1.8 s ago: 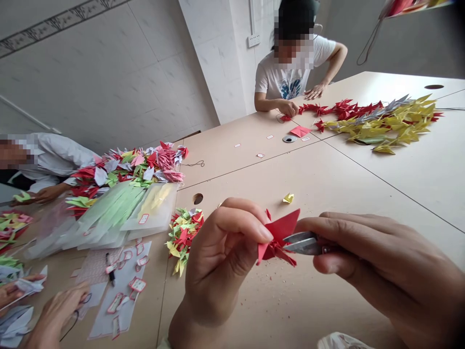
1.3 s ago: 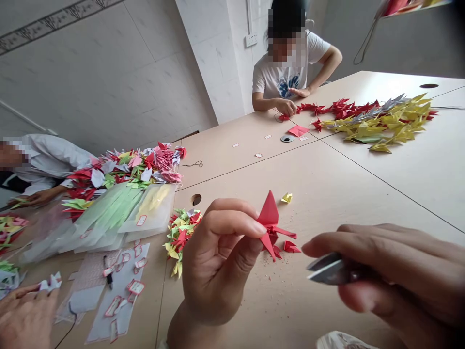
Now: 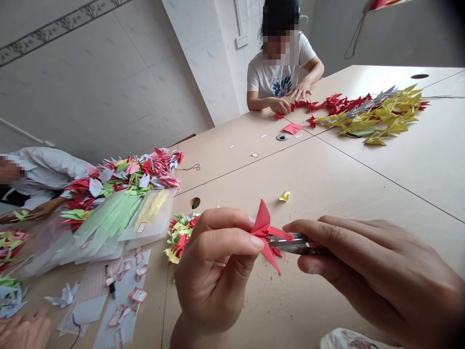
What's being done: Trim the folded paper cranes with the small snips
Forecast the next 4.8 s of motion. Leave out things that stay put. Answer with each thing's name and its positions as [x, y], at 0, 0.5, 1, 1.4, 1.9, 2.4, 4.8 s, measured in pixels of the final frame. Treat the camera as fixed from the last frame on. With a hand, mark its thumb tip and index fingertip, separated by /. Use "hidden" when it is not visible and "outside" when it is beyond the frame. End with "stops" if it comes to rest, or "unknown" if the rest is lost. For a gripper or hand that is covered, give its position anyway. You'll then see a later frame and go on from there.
right hand: [310, 256]/[301, 263] [300, 259]/[286, 252] [288, 271]/[287, 251] [295, 281]/[287, 256] [300, 256]/[295, 260] [302, 257]/[292, 258] unknown

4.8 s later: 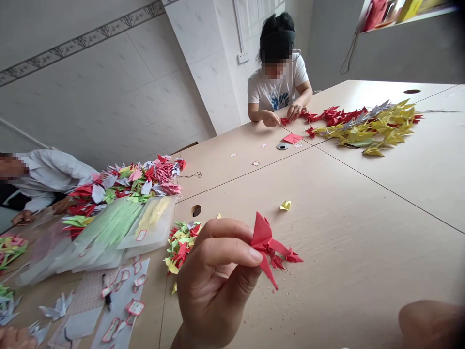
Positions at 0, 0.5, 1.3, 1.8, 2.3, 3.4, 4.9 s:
small metal snips: hidden hidden [340, 246] [343, 251] [349, 260] [342, 257] [343, 275]
red paper crane: [265, 244] [267, 245] [274, 247] [283, 252] [295, 254] [314, 259] hidden
red paper crane: [277, 261] [277, 261] [277, 261] [277, 261] [277, 261] [277, 261] [273, 271]
left hand: [259, 260]/[255, 260] [264, 257]/[259, 262] [283, 252]/[269, 265] [283, 255]/[274, 263] [303, 261]/[284, 255] [287, 281]/[277, 270] [282, 262]/[266, 275]

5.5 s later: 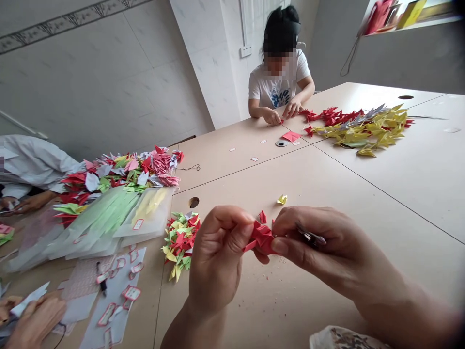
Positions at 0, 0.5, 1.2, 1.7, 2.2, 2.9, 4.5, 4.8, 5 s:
small metal snips: [311, 237] [320, 233] [315, 245] [320, 233] [316, 225] [321, 228] [300, 263] [297, 263] [296, 263]
red paper crane: [261, 238] [269, 230] [272, 232] [276, 231] [275, 232] [273, 244] [260, 233] [264, 230] [265, 230]
left hand: [274, 222]/[254, 221] [300, 254]/[269, 223] [288, 254]/[279, 227] [268, 241]/[286, 231] [286, 243]/[279, 233] [336, 272]/[274, 265] [329, 210]/[276, 180] [381, 213]/[302, 176] [385, 213]/[305, 176]
right hand: [262, 237]/[278, 265] [269, 228]/[281, 241] [278, 228]/[271, 234] [278, 224]/[280, 240] [273, 225]/[286, 245] [279, 273]/[288, 239] [303, 275]/[272, 240] unknown

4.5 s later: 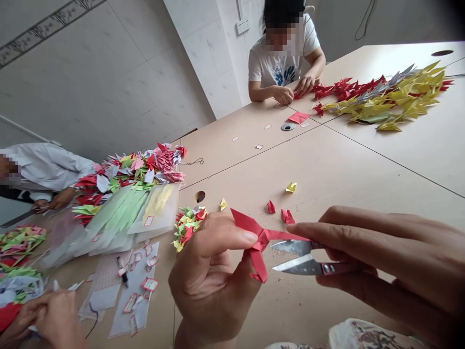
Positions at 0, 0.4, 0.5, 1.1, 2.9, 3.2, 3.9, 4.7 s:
small metal snips: [314, 259] [310, 259] [309, 260] [310, 260] hidden [308, 242] [305, 235] [306, 236]
red paper crane: [260, 239] [263, 239] [264, 239] [265, 238] [258, 237] [258, 233] stops

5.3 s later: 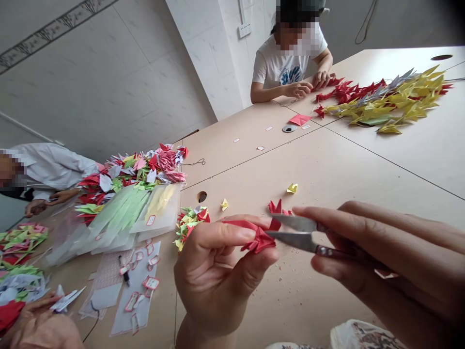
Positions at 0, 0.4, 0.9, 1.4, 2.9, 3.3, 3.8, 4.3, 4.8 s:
small metal snips: [312, 236] [320, 242] [313, 244] [316, 241] [320, 230] [308, 233] [308, 229] [312, 235] [321, 237]
red paper crane: [260, 237] [262, 237] [270, 238] [268, 237] [258, 227] [262, 224] [264, 222] [270, 230] [276, 231]
left hand: [285, 264]/[253, 241] [329, 231]/[263, 198] unknown
right hand: [322, 329]/[311, 228] [312, 264]/[292, 216] [317, 261]/[292, 218] [319, 261]/[293, 221] [321, 239]/[293, 215] [320, 241]/[290, 218] [319, 238]/[287, 216] [318, 259]/[298, 215] [315, 264]/[296, 217]

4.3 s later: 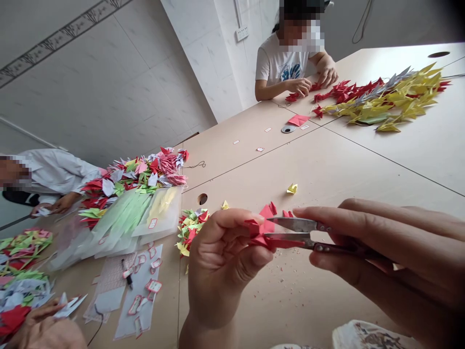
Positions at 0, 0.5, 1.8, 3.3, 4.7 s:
small metal snips: [308, 235] [316, 237] [313, 243] [306, 239] [310, 245]
red paper crane: [264, 231] [270, 232] [267, 239] [264, 238] [263, 248]
left hand: [304, 254]/[277, 226] [282, 237]/[266, 231] [272, 253]/[252, 235] [288, 235]/[266, 229] [277, 253]/[275, 235]
right hand: [315, 258]/[294, 216] [312, 263]/[292, 217] [316, 260]/[290, 220] [314, 289]/[300, 236] [307, 251]/[282, 237]

